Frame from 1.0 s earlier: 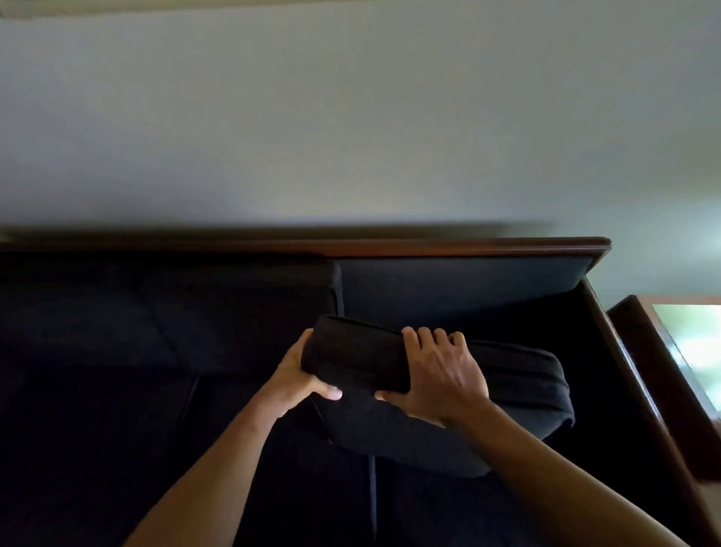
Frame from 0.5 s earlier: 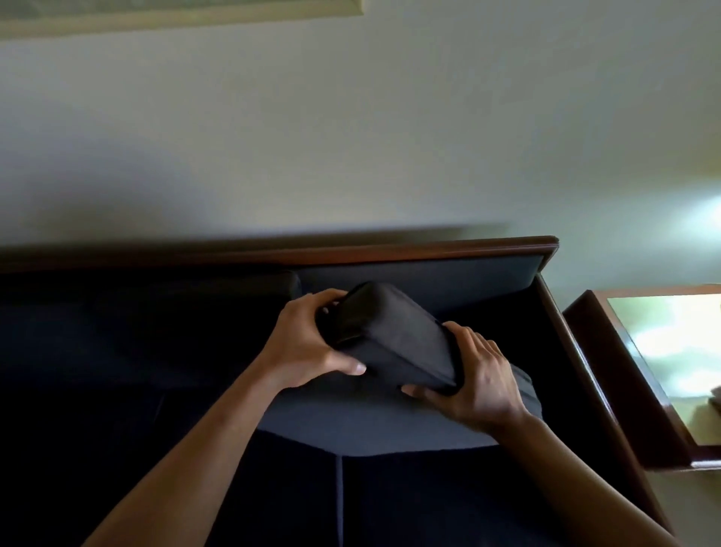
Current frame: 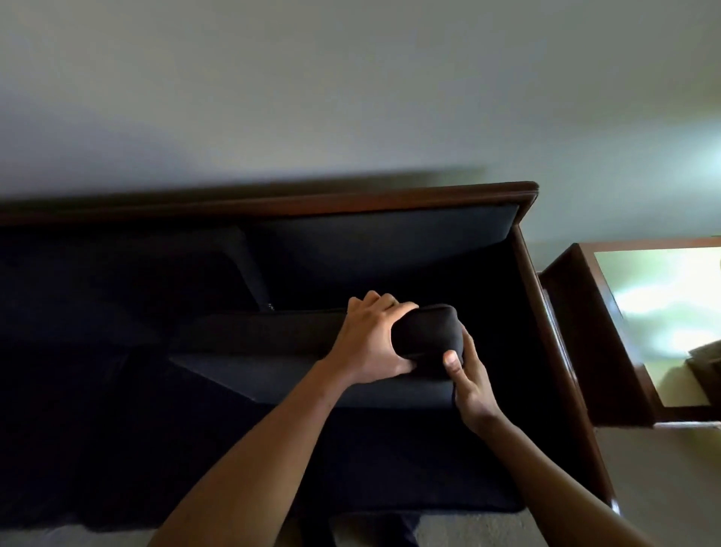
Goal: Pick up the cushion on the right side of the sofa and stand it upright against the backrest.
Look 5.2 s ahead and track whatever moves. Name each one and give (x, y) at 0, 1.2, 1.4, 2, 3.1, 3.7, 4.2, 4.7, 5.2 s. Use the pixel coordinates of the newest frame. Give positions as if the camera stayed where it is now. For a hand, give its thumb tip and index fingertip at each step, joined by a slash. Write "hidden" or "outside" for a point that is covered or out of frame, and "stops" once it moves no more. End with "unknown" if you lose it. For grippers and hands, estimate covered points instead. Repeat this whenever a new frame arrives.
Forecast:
dark back cushion: (327, 359) (366, 341) (379, 312) (407, 272) (433, 272) stops
dark back cushion: (152, 282) (152, 282) (152, 282) (152, 282) (152, 282) (152, 282) (161, 280) (177, 277) (169, 279)
left hand: (418, 363)/(415, 307) (246, 283)/(228, 288) (268, 255)/(251, 256) (322, 219)/(297, 220) (238, 261)/(228, 251) (46, 258)/(35, 256) (48, 258)/(37, 266) (74, 252)/(67, 255) (70, 256)/(49, 250)
right hand: (441, 347)/(451, 321) (484, 287)/(486, 279) (506, 251)/(505, 242) (520, 211)/(520, 205) (338, 249)/(345, 228) (171, 240)/(218, 228) (199, 243)/(246, 242) (223, 240)/(268, 238) (218, 242)/(262, 232)

